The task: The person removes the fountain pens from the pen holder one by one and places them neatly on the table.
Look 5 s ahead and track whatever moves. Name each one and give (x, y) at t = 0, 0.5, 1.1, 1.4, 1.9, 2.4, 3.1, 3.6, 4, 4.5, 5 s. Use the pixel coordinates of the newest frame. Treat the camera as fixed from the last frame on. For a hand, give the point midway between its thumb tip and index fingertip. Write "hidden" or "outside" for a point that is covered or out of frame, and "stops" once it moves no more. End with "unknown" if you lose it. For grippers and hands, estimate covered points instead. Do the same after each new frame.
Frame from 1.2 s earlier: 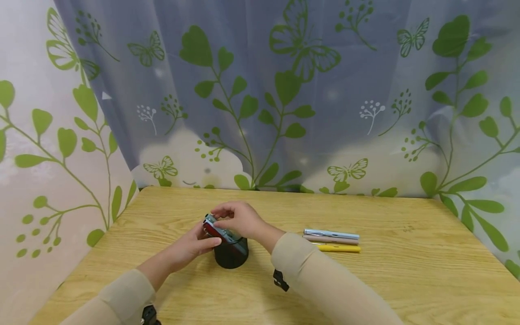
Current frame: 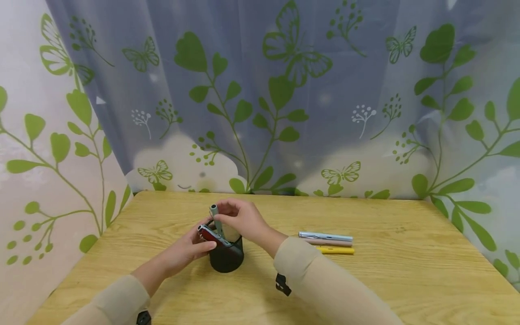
gray-green fountain pen: (219, 227) (225, 217) (234, 206) (236, 206) (248, 208) (263, 217) (282, 225) (291, 229) (299, 231) (316, 238) (324, 247)
right hand: (216, 210) (226, 199) (237, 191) (239, 191) (251, 191) (265, 197) (282, 205) (289, 208) (294, 210) (304, 217) (307, 231)

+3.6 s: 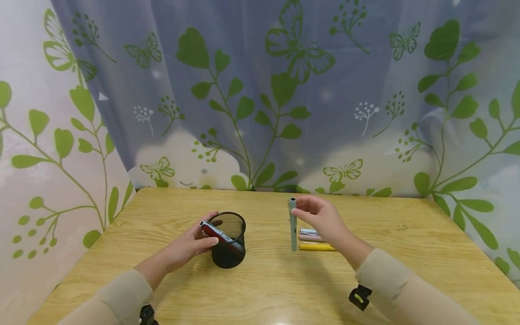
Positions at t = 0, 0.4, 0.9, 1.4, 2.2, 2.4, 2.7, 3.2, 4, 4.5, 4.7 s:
gray-green fountain pen: (293, 225) (301, 227) (318, 234) (327, 242) (327, 256) (325, 256) (325, 261) (345, 270) stops
right hand: (291, 205) (296, 208) (306, 215) (308, 228) (309, 247) (308, 248) (307, 246) (305, 240) (282, 224) (264, 219) (254, 219)

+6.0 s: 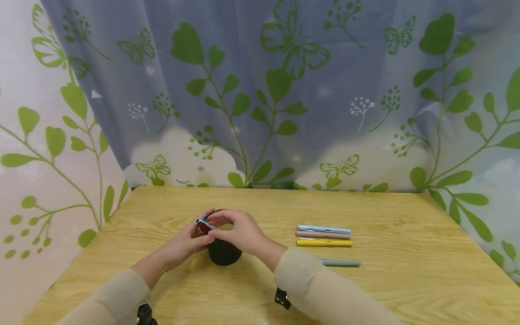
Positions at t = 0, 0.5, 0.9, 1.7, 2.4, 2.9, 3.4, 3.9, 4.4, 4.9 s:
dark red fountain pen: (206, 228) (205, 230) (205, 228) (222, 221) (244, 204) (268, 211) (293, 216) (314, 221) (327, 225) (320, 227)
right hand: (211, 223) (208, 225) (206, 224) (223, 201) (250, 184) (272, 191) (292, 197) (305, 200) (309, 205) (306, 219)

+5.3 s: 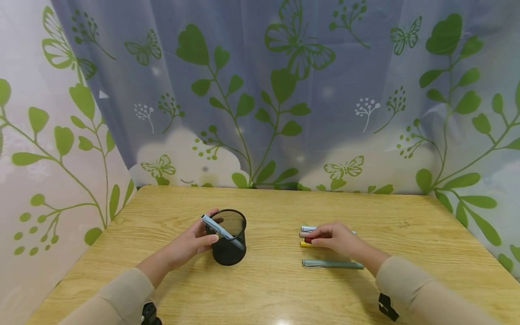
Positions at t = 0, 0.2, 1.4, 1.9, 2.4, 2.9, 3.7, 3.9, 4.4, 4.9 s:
dark red fountain pen: (313, 242) (313, 244) (310, 250) (309, 251) (318, 254) stops
right hand: (307, 236) (307, 239) (301, 244) (302, 245) (299, 233) (279, 219) (229, 215) (220, 216) (215, 223) (217, 212)

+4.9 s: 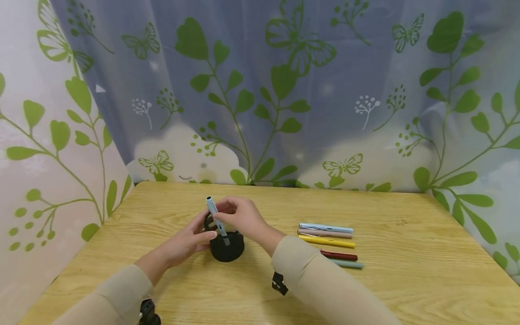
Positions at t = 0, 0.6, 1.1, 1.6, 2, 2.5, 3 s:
light blue fountain pen: (219, 221) (235, 199) (265, 208) (290, 219) (307, 231) (314, 240) (313, 245)
right hand: (216, 209) (237, 189) (260, 197) (280, 213) (299, 226) (311, 235) (311, 241)

